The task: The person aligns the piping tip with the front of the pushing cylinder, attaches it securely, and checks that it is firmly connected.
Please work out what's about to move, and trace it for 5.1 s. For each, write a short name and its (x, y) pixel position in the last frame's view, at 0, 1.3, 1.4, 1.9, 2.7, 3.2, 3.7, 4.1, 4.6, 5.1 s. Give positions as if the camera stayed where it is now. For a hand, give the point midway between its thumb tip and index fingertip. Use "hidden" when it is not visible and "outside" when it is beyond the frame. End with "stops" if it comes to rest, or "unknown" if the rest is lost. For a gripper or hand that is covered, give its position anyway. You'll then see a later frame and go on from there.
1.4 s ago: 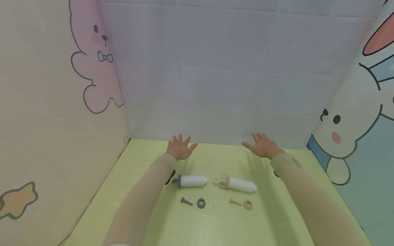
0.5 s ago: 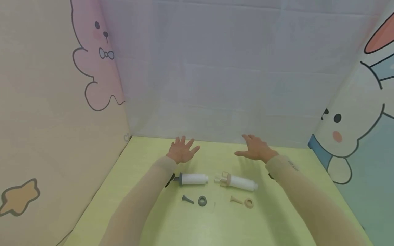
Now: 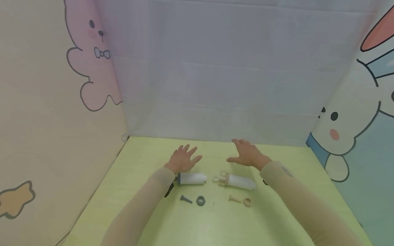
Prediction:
gray piping tip: (185, 199) (185, 199) (185, 199) (186, 199) (187, 200) (192, 193) (195, 189) (197, 186) (199, 183) (201, 181)
gray coupler ring: (201, 200) (201, 200) (201, 200) (201, 200) (200, 200) (202, 195) (205, 188) (207, 184) (208, 181) (208, 181)
left hand: (198, 153) (195, 174) (194, 177) (189, 195) (183, 200) (188, 194) (191, 190) (194, 187) (197, 184) (199, 182)
right hand: (229, 150) (203, 185) (202, 186) (198, 194) (198, 203) (201, 196) (203, 189) (205, 185) (207, 183) (207, 182)

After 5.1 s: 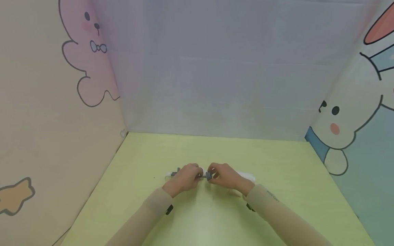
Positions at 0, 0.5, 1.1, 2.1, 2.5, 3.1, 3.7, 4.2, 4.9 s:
gray piping tip: (201, 176) (202, 176) (204, 175) (206, 174) (212, 173) (214, 173) stops
left hand: (200, 177) (202, 177) (204, 174) (203, 175) (206, 176) (207, 174) (207, 174) (207, 173) (197, 171)

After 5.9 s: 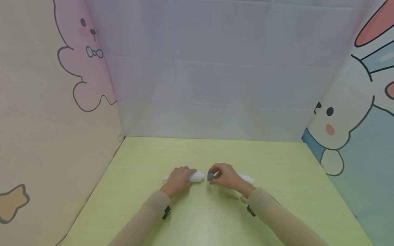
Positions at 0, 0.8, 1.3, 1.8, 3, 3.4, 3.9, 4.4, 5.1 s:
white piping cylinder with gray handle: (189, 178) (191, 175) (194, 174) (196, 174) (196, 173) stops
left hand: (193, 177) (194, 175) (198, 175) (201, 175) (202, 173) stops
right hand: (208, 178) (211, 176) (212, 176) (212, 175) (211, 173) (213, 173) (213, 166) (213, 173) (212, 171)

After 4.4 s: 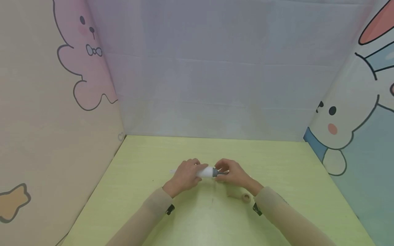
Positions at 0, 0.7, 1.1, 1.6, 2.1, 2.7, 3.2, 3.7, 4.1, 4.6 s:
right hand: (214, 173) (213, 171) (215, 165) (213, 169) (213, 171) (216, 166) (214, 170) stops

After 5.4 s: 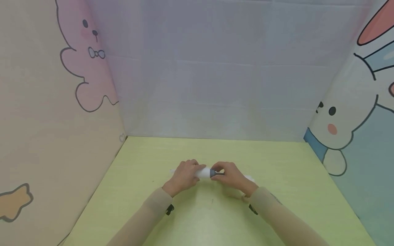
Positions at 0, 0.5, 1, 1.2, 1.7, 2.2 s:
white piping cylinder with gray handle: (196, 173) (192, 173) (188, 176) (187, 177) stops
gray piping tip: (219, 174) (215, 175) (209, 176) (208, 177) stops
gray coupler ring: (212, 174) (209, 174) (204, 175) (203, 177) stops
left hand: (201, 173) (197, 173) (193, 175) (192, 176) stops
right hand: (210, 174) (206, 175) (201, 177) stops

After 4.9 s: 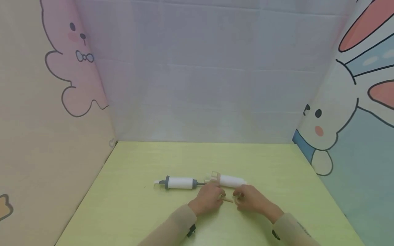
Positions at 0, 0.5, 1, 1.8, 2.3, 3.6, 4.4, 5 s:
beige piping tip: (227, 200) (224, 198) (222, 188) (223, 180) (225, 183) (226, 183) (233, 183) (235, 184)
beige coupler ring: (238, 200) (238, 198) (240, 189) (236, 182) (232, 183) stops
left hand: (223, 199) (220, 197) (217, 188) (220, 182) (223, 183) (225, 184) stops
right hand: (235, 201) (236, 197) (238, 189) (234, 183) (229, 184) (226, 183) stops

